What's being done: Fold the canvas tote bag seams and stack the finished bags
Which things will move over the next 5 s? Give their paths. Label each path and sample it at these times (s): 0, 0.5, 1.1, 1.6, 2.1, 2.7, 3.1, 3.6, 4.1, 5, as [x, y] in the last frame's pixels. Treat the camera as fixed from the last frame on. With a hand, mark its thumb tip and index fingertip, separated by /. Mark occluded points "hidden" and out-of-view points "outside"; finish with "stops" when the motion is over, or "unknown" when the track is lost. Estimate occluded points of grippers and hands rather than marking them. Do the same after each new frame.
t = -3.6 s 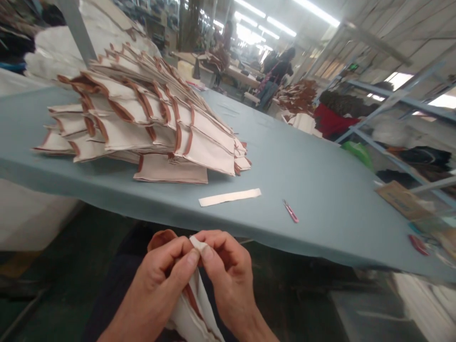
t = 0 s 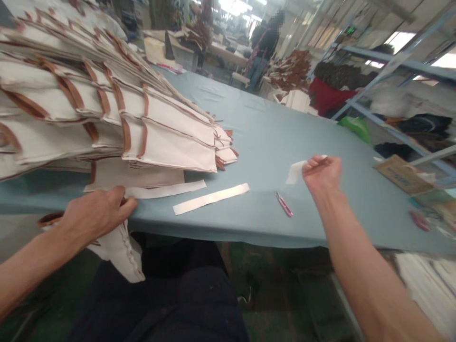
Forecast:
cream canvas bag with brown trim: hidden [105, 292] outside outside outside outside outside outside outside outside
white fabric strip: [297, 171] [239, 227] [145, 318] [116, 336] outside outside [132, 313] [147, 310] [146, 313] outside
right hand: [323, 156]/[327, 159] [272, 188]/[280, 203] [176, 250]/[194, 255] [184, 281]/[194, 284] outside/[138, 323] outside [118, 315]/[127, 333] [138, 312]/[150, 329] [140, 308]/[155, 324] outside

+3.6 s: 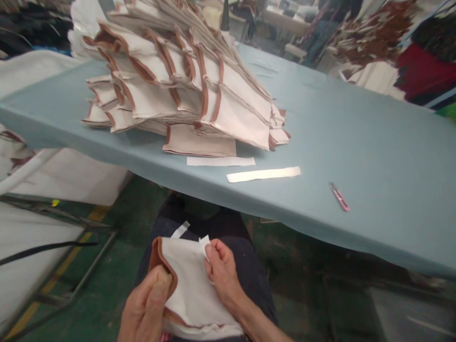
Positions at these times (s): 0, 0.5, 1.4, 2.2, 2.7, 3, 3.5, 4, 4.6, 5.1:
cream canvas bag with brown trim: [189, 285] [187, 285] [196, 276] [192, 273] [192, 273] [199, 267] [194, 266] [184, 254] [209, 304] [205, 300]
white fabric strip: [205, 245] [207, 246] [209, 269] [205, 261] [205, 257] [209, 255] [204, 260] [206, 262] [229, 299] [221, 316]
right hand: [202, 243]/[205, 260] [206, 240]/[211, 257] [208, 266]/[220, 281] [203, 256]/[215, 269] [202, 253]/[214, 266] [204, 253]/[216, 264] [196, 256]/[213, 268] [202, 237]/[210, 262] [216, 245]/[212, 234] [207, 271]/[216, 266]

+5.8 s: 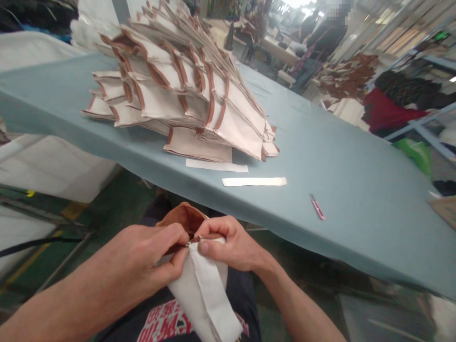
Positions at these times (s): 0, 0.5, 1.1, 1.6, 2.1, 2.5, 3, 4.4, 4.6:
cream canvas bag with brown trim: [192, 283] [197, 288] [201, 290] [203, 286] [206, 291] [208, 288] [211, 290] [209, 290] [197, 285]
white fabric strip: [214, 293] [220, 302] [218, 306] [216, 302] [215, 306] [212, 302] [215, 319] [203, 312] outside
left hand: [176, 246]/[181, 258] [187, 261]/[174, 270] [199, 259]/[178, 274] [181, 256]/[183, 272] [172, 254]/[174, 276] [178, 251]/[178, 269] [184, 262]/[179, 287] [182, 262]/[178, 279] [171, 233]/[171, 239]
right hand: [183, 261]/[196, 251] [190, 274]/[199, 263] [198, 268]/[203, 266] [197, 264]/[201, 262] [197, 266]/[202, 266] [200, 263]/[203, 265] [206, 284]/[202, 289] [199, 288]/[205, 291] [196, 317]/[200, 322]

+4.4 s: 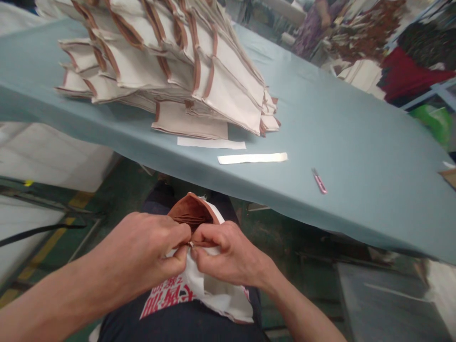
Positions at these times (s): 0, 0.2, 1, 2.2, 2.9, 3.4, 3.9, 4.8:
cream canvas bag with brown trim: [203, 261] [191, 256] [208, 248] [215, 238] [214, 241] [215, 242] [212, 243] [206, 249]
white fabric strip: [198, 280] [184, 314] [205, 279] [216, 273] [211, 275] [211, 282] [211, 281] [207, 292]
left hand: [175, 236]/[173, 252] [162, 209]/[163, 216] [187, 242]/[194, 247] [202, 249]/[208, 259] unknown
right hand: [193, 259]/[200, 262] [190, 285]/[195, 288] [204, 259]/[205, 263] [213, 252]/[215, 256] [207, 256]/[214, 258] [207, 261]/[215, 264] [211, 261]/[216, 265] [205, 278]/[210, 277]

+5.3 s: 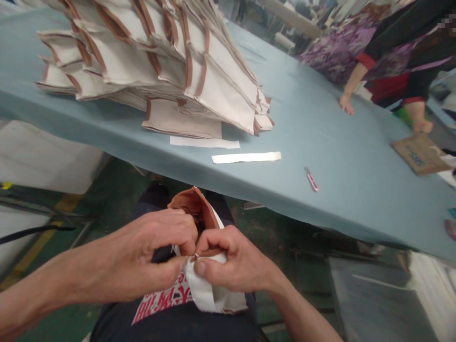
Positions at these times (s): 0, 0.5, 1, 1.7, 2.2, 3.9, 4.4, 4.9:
cream canvas bag with brown trim: [203, 249] [203, 245] [203, 244] [198, 253] [198, 248] [203, 235] [198, 239] [199, 237]
white fabric strip: [200, 288] [202, 284] [203, 283] [204, 284] [203, 278] [213, 270] [208, 276] [202, 273]
left hand: [183, 251]/[178, 271] [185, 256]/[184, 269] [185, 249]/[175, 269] [184, 249]/[182, 271] [186, 241]/[186, 256] [188, 241]/[203, 252] [192, 243]/[184, 266] [198, 235]/[185, 263]
right hand: [193, 271]/[206, 270] [199, 264]/[211, 265] [199, 259]/[205, 260] [193, 256]/[202, 257] [199, 249]/[204, 247] [206, 250]/[216, 247] [213, 253]/[215, 254] [205, 248]/[211, 254]

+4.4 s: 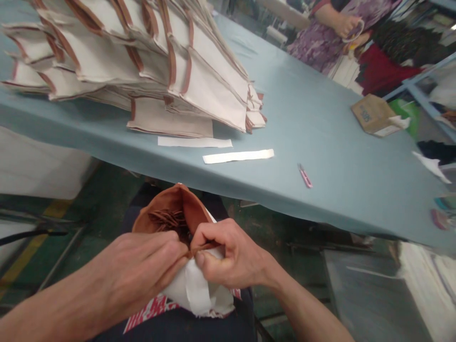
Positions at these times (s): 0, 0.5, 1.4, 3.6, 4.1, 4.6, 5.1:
cream canvas bag with brown trim: [187, 247] [187, 245] [189, 254] outside outside hidden hidden
white fabric strip: [197, 287] [190, 284] [188, 297] hidden hidden hidden hidden
left hand: [178, 254]/[173, 276] [185, 245]/[172, 275] [193, 261]/[159, 276] unknown
right hand: [203, 261]/[204, 263] [193, 256]/[200, 263] [194, 265]/[201, 270] unknown

